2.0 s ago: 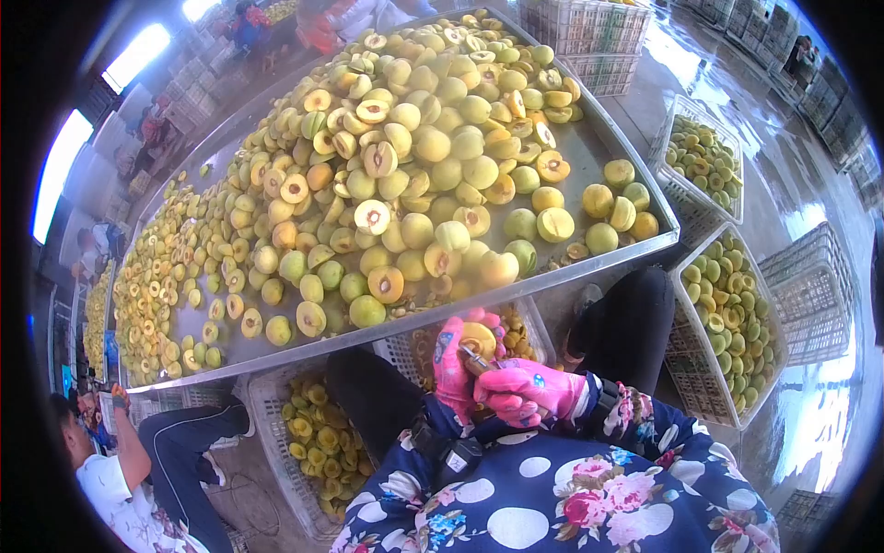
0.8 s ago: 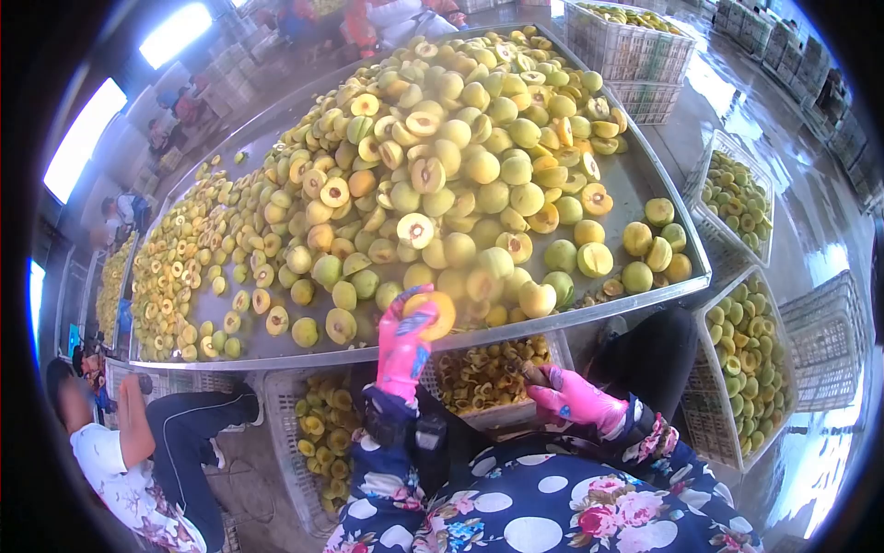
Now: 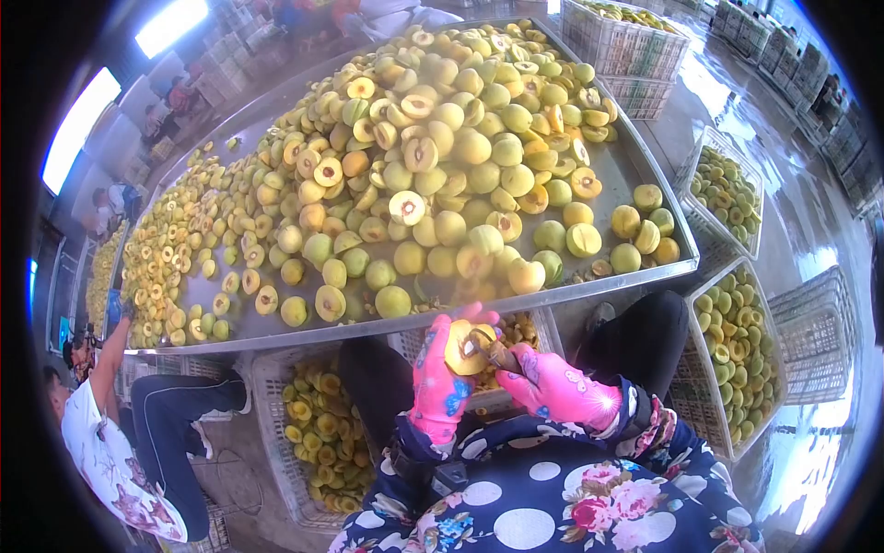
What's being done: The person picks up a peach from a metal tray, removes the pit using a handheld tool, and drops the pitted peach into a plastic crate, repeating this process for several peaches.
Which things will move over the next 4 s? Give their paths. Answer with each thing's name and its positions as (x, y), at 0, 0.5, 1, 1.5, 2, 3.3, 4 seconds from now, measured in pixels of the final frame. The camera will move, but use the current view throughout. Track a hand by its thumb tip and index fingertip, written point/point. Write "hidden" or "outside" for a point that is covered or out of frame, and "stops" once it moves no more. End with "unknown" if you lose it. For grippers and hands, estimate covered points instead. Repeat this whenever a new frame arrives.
metal pitting knife: (499, 354) (498, 368) (512, 334) (519, 348) (506, 362) (497, 371) hidden
golden peach half: (468, 347) (478, 359) (480, 342) (468, 347) (481, 351) (489, 351) (331, 380)
left hand: (436, 319)/(477, 308) (461, 328)/(489, 330) (467, 330)/(483, 313) (441, 328)/(473, 317) (456, 330)/(477, 317) (471, 332)/(489, 327) (320, 355)/(323, 352)
right hand: (503, 381)/(511, 375) (503, 388)/(514, 377) (496, 355)/(499, 335) (513, 372)/(508, 363) (506, 384)/(506, 386) (506, 391)/(500, 408) (520, 390)/(528, 388)

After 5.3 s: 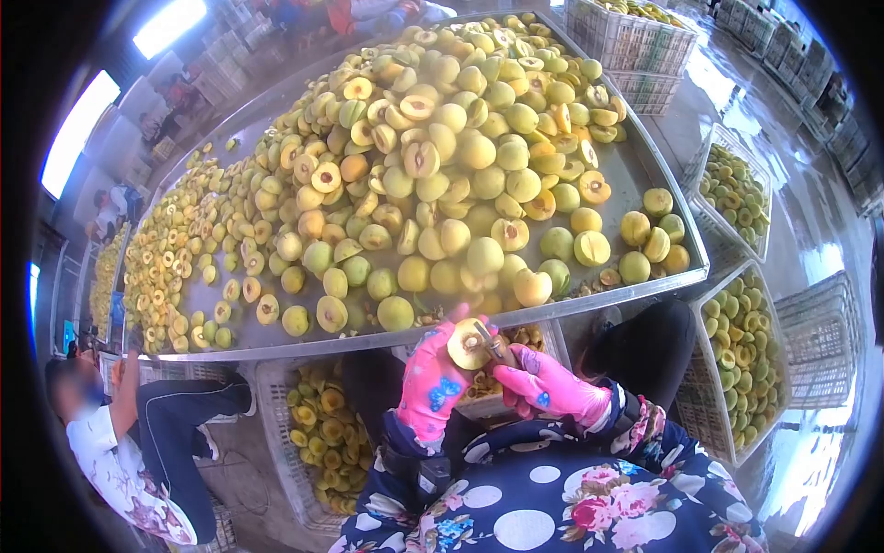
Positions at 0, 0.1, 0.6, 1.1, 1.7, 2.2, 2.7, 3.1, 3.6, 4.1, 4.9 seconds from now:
metal pitting knife: (501, 351) (498, 353) (493, 358) (493, 379) (473, 380) (473, 386) (498, 390) (511, 364) (487, 366) (502, 349) (495, 372)
pale peach half with red center: (470, 344) (468, 345) (476, 352) (482, 361) (466, 360) (470, 364) hidden hidden hidden hidden hidden
green-skinned peach half: (395, 314) (395, 314) (395, 314) (395, 314) (395, 314) (395, 314) (395, 314) (401, 306) (444, 353) (467, 354) (466, 358)
left hand: (443, 326)/(471, 311) (443, 329)/(469, 309) (458, 327)/(473, 318) (475, 334)/(486, 332) (449, 337)/(463, 331) (459, 340)/(474, 335) (363, 326)/(346, 331) (370, 291)/(402, 278) (413, 323)/(452, 312) (439, 338)/(467, 314) (433, 351)/(464, 318)
right hand: (498, 370)/(496, 374) (496, 375)/(495, 377) (491, 387)/(495, 384) (493, 400)/(499, 405) (488, 400)/(490, 418) (485, 408)/(512, 421) (504, 410)/(517, 409) (515, 386)/(515, 389) (494, 396)/(490, 385) (494, 375)/(494, 370) (497, 402)/(504, 398)

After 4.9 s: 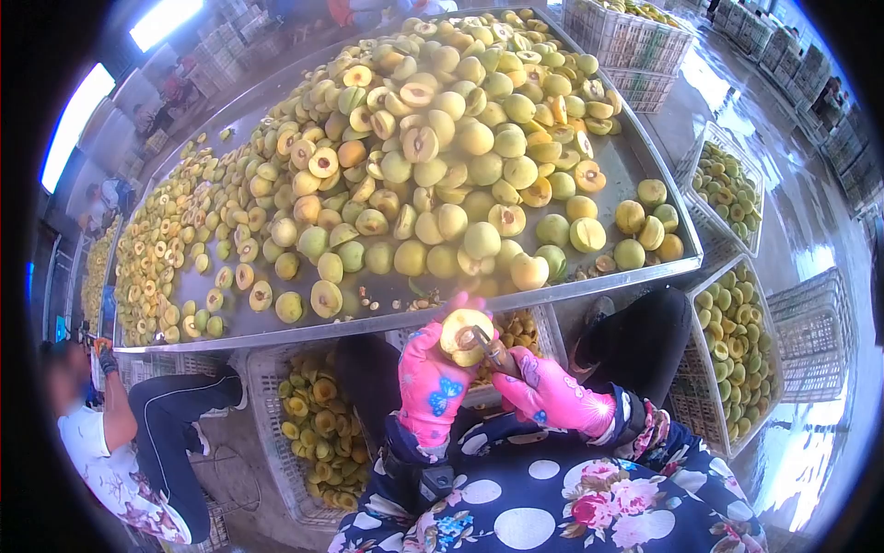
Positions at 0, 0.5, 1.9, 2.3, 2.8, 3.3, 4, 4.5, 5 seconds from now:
metal pitting knife: (495, 353) (492, 352) (490, 366) (489, 367) (493, 381) (506, 351) (501, 363) (469, 356) (479, 358)
green-skinned peach half: (466, 337) (477, 341) (481, 341) (486, 344) (493, 364) (385, 370) hidden hidden hidden
yellow-green peach half: (326, 299) (326, 299) (326, 299) (326, 299) (326, 299) (326, 299) (338, 299) (435, 340) (452, 352)
left hand: (433, 329)/(463, 297) (455, 324)/(462, 304) (467, 327)/(469, 311) (473, 327)/(480, 315) (488, 343)/(502, 342) (383, 356)/(382, 341) (344, 291)/(330, 276) (424, 330)/(430, 306) (428, 331)/(445, 314)
right hand: (498, 382)/(504, 380) (499, 367)/(495, 357) (489, 391)/(497, 400) (497, 386)/(515, 408) (505, 401)/(533, 414) (521, 375)/(521, 384) (504, 383)/(513, 383) (474, 382)/(469, 379) (486, 386)/(490, 381)

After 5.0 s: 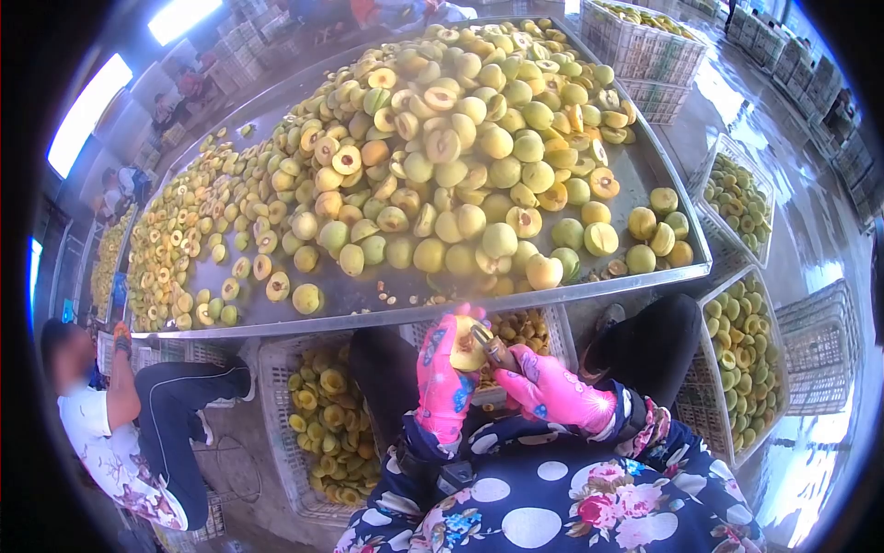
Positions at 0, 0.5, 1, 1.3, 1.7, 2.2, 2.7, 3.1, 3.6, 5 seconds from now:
metal pitting knife: (495, 350) (500, 349) (503, 363) (497, 360) (488, 364) (478, 363) (468, 362) (477, 351) (481, 352) (511, 362)
yellow-green peach half: (468, 343) (481, 345) (489, 354) (485, 354) (472, 351) (468, 348) (464, 346) (469, 346) (477, 349) hidden
yellow-green peach half: (307, 299) (307, 299) (307, 299) (307, 299) (307, 299) (307, 299) (307, 299) (307, 299) (307, 299) (329, 279)
left hand: (447, 322)/(463, 307) (460, 323)/(473, 310) (479, 328)/(495, 325) (475, 329)/(479, 324) (472, 333)/(472, 332) (463, 332)/(461, 329) (458, 332)/(455, 330) (463, 327)/(463, 323) (467, 329)/(473, 326) (318, 270)/(329, 260)
right hand: (501, 377)/(504, 373) (502, 379)/(505, 362) (512, 386)/(516, 375) (506, 382)/(514, 371) (498, 390)/(503, 379) (486, 388)/(487, 379) (474, 385)/(478, 387) (480, 372)/(492, 378) (487, 373)/(497, 381) (509, 376)/(517, 379)

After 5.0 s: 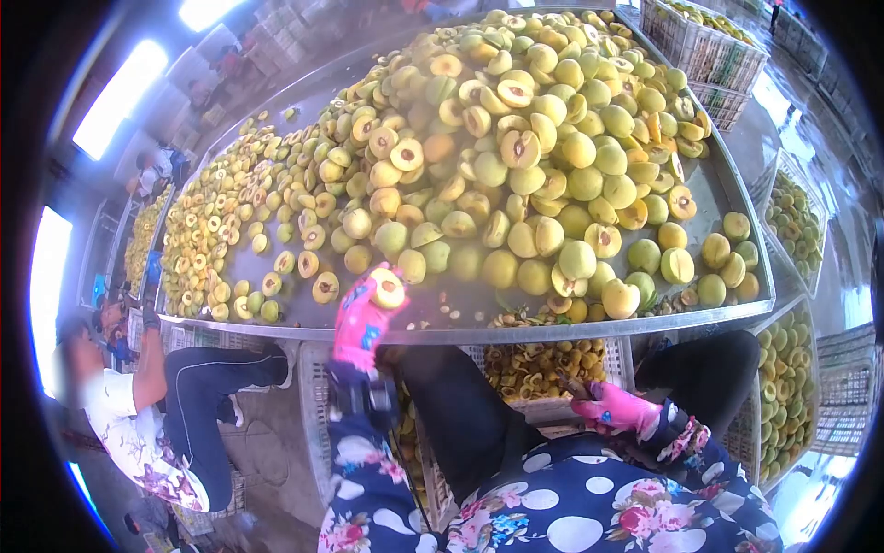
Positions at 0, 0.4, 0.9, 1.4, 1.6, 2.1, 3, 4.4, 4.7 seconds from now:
metal pitting knife: (576, 390) (556, 383) (568, 383) (564, 401) (564, 402) (568, 393) (558, 389) (573, 397) (578, 393)
yellow-green peach half: (387, 289) (514, 362) (547, 373) (557, 381) (556, 375) hidden hidden hidden hidden
pale yellow peach half: (410, 265) (410, 265) (410, 265) (410, 265) (410, 265) (410, 265) (527, 373) hidden hidden
left hand: (375, 281)/(387, 269) (482, 333)/(518, 320) (528, 347)/(547, 332) (550, 353)/(563, 353) (531, 353)/(550, 346) (396, 298)/(372, 280) (505, 347)/(537, 337) (394, 314)/(379, 317) (453, 251)/(437, 247)
right hand: (573, 406)/(579, 406) (559, 417)/(561, 404) (564, 415)/(566, 401) (570, 428)/(564, 419) (572, 430)/(568, 443) (573, 414)/(585, 412) (559, 420)/(568, 403) (580, 416)/(590, 404) (581, 409)/(589, 404)

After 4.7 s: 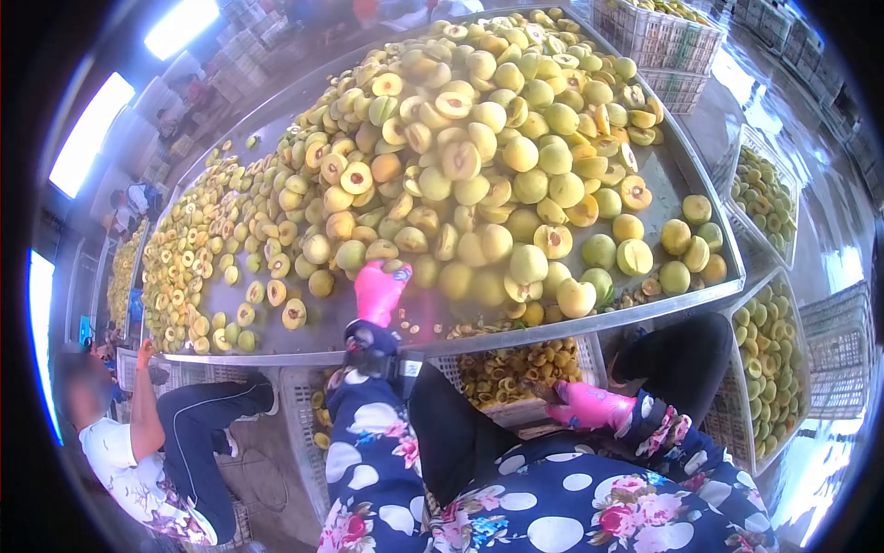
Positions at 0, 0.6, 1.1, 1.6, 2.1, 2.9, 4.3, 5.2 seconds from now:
metal pitting knife: (544, 394) (512, 378) (517, 377) (517, 389) (520, 403) (529, 396) (540, 328) (539, 383)
green peach half: (394, 267) (481, 364) (500, 365) (505, 369) (510, 386) (478, 384) hidden hidden
greenish peach half: (381, 250) (381, 250) (381, 250) (381, 250) (381, 250) (381, 250) (511, 350) (510, 372)
left hand: (406, 268)/(392, 265) (446, 335)/(481, 325) (477, 342)/(491, 330) (500, 346)/(503, 341) (512, 366)/(521, 363) (464, 362)/(469, 353) (508, 360)/(509, 328) (488, 351)/(516, 340)
right hand: (548, 410)/(557, 404) (517, 412)/(518, 393) (518, 407)/(520, 388) (522, 414)/(518, 408) (528, 427)/(550, 435) (534, 417)/(550, 429) (530, 364)/(532, 350) (543, 414)/(551, 399)

